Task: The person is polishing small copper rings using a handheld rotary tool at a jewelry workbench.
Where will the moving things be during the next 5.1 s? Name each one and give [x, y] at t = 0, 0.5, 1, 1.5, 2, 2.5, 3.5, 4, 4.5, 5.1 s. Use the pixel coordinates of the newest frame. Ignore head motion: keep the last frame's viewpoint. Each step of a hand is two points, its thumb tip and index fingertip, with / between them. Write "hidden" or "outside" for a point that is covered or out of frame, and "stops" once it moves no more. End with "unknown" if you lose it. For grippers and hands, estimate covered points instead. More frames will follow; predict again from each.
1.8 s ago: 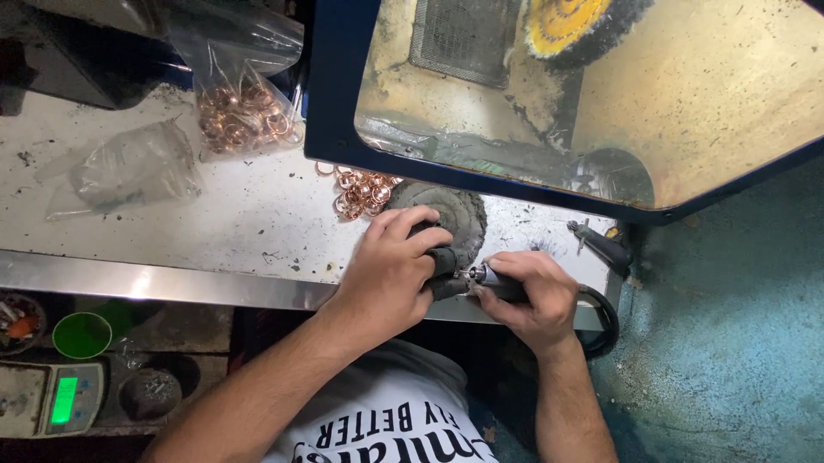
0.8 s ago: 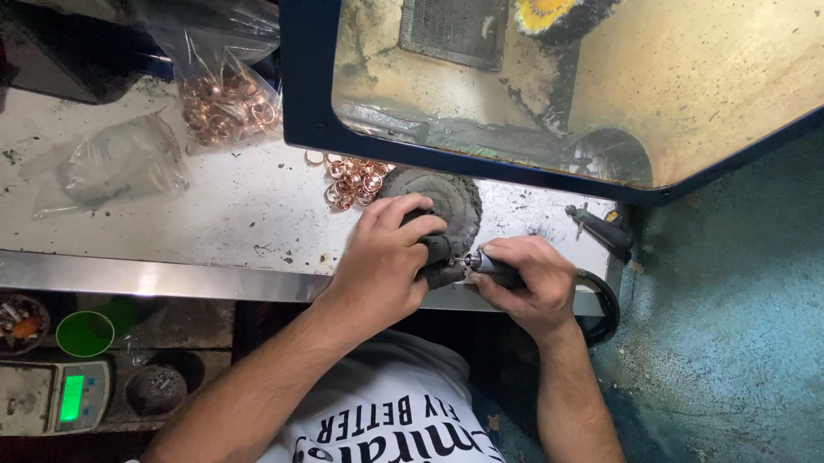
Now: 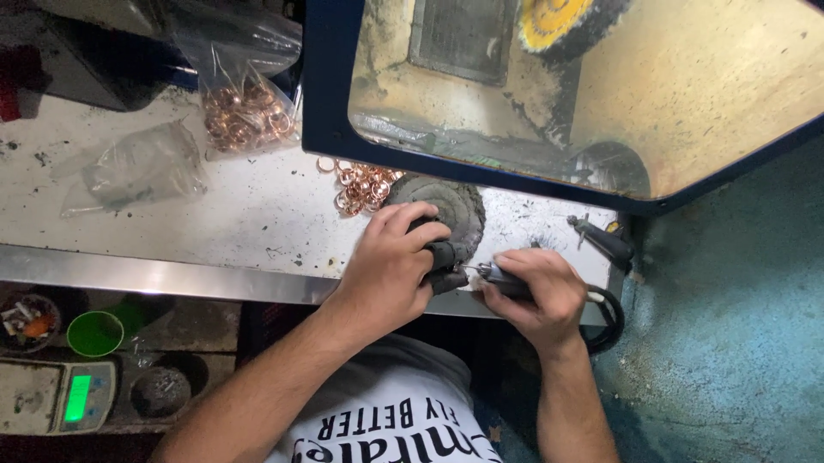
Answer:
handheld rotary tool: [506, 277] [567, 234] [563, 184] [558, 172] [568, 178] [577, 172] stops
copper ring: [458, 268] [455, 263] [450, 241] [445, 220] [440, 198] [440, 198] hidden hidden hidden hidden
left hand: [422, 276]/[429, 266] [429, 271]/[426, 264] [458, 290]/[442, 253] [360, 220]/[357, 205] [380, 237]/[372, 197] [311, 244]/[309, 215] [301, 253]/[317, 224] [297, 255]/[318, 218] [455, 320]/[466, 292] [320, 295]/[354, 256]
right hand: [478, 272]/[498, 258] [542, 223]/[570, 214] [542, 177]/[566, 163] [547, 174]/[568, 159] [576, 186]/[573, 163] [606, 278]/[606, 271] [409, 194]/[422, 187] [459, 241]/[442, 229] [468, 372]/[471, 314] [529, 240]/[542, 205]

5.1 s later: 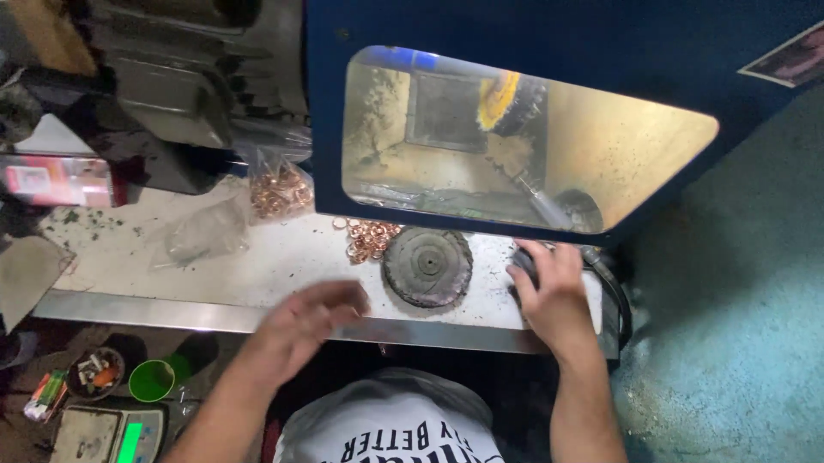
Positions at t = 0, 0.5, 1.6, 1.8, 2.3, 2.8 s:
left hand: [327, 315]/[357, 286] [325, 202]/[367, 191] [320, 208]/[323, 193] [308, 215]/[323, 199] [312, 226]/[321, 202] [296, 217]/[309, 203]
right hand: [512, 271]/[519, 241] [530, 402]/[527, 393] [437, 451]/[438, 457] [443, 449]/outside [446, 447]/[462, 462] [454, 448]/outside

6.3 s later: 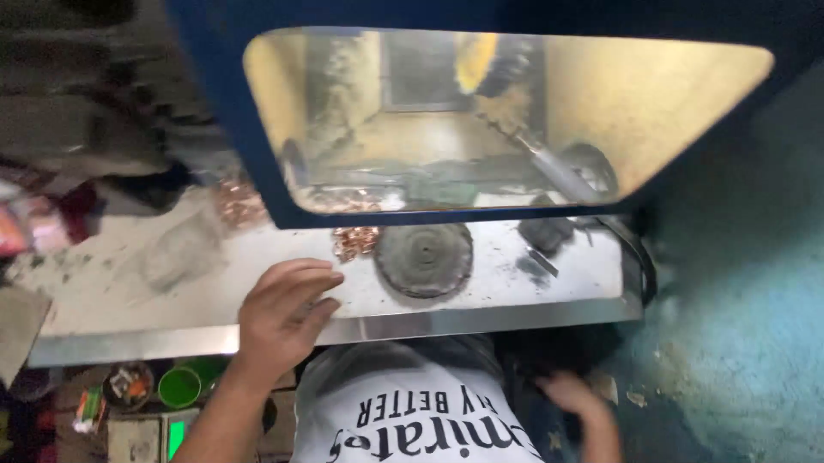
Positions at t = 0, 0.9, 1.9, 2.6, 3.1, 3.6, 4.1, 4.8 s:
left hand: [337, 300]/[338, 279] [328, 236]/[340, 227] [344, 143]/[393, 141] [377, 148]/[427, 147] [403, 153]/[444, 145] [397, 152]/[428, 147] [378, 149]/[424, 138] [371, 323]/[388, 324]
right hand: [538, 388]/[536, 391] [692, 228]/[702, 200] [638, 257]/[647, 252] [638, 255]/[638, 249] [652, 271]/[654, 259] [668, 277]/[674, 268] [646, 279]/[653, 271] [570, 282]/[574, 283]

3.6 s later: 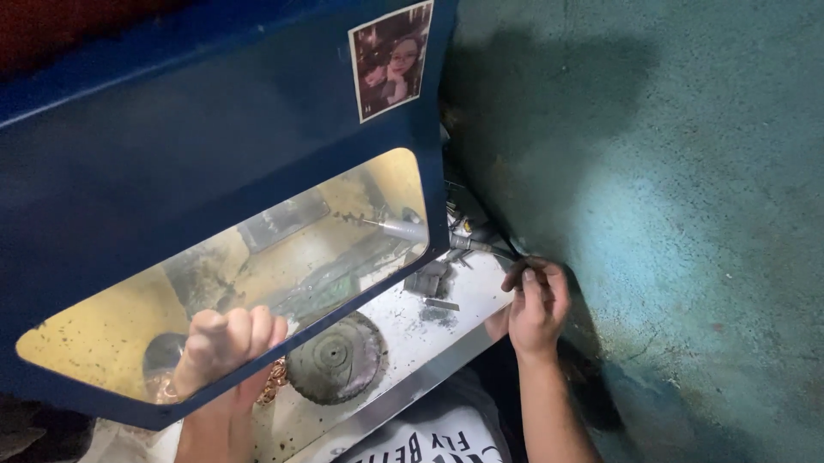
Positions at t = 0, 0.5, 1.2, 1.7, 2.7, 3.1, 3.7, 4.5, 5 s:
left hand: [203, 337]/[217, 325] [193, 339]/[219, 315] outside outside/[183, 457] [324, 428]/[312, 416] outside/[374, 421] outside/[375, 420] [317, 451]/[310, 424] outside/[377, 425]
right hand: [528, 276]/[527, 267] [512, 287]/[511, 279] [456, 325]/[453, 327] [465, 346]/[462, 354] [417, 326]/[414, 314] [378, 437]/[371, 410] [381, 423]/[365, 393] [418, 301]/[428, 277] [368, 426]/[346, 427]

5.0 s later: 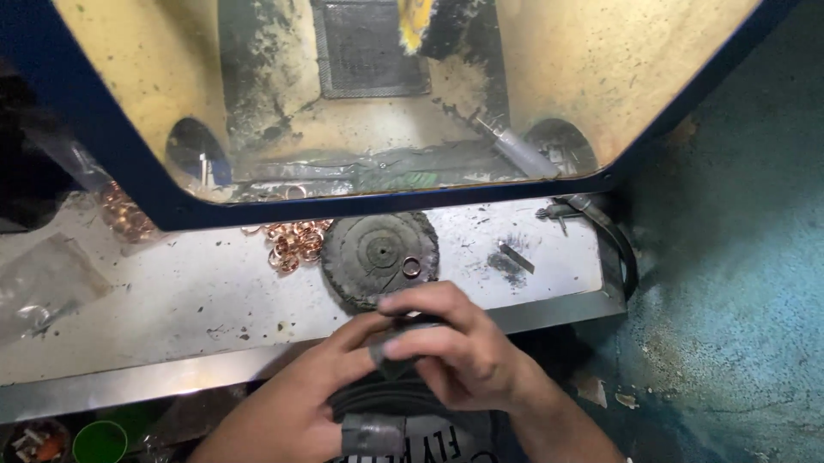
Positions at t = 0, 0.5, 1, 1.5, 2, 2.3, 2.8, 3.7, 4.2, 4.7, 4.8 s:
handheld rotary tool: [525, 157] [525, 157] [525, 157] [525, 157] [525, 157] [525, 157] [521, 149] [490, 283] [473, 294] stops
copper ring: [411, 268] [409, 267] [403, 282] [413, 279] [413, 289] [415, 294] [412, 292] [403, 296] [409, 295] stops
small flat gray stick: [516, 257] [516, 257] [516, 257] [516, 257] [474, 278] [525, 229] stops
left hand: [406, 416]/[429, 355] [374, 355]/[353, 282] [396, 339]/[368, 261] [371, 324]/[381, 281] [381, 324]/[377, 309] [382, 324]/[381, 307] [419, 312]/[387, 301] [366, 321]/[374, 301] [365, 316]/[377, 305] stops
right hand: [422, 352]/[394, 341] [419, 278]/[418, 249] [420, 278]/[403, 292] [416, 294]/[431, 271] [456, 279]/[469, 266] [517, 232]/[523, 232] [525, 167]/[523, 134] [466, 289]/[483, 268] [438, 303]/[457, 275] [435, 304]/[450, 275] [435, 302]/[449, 275]

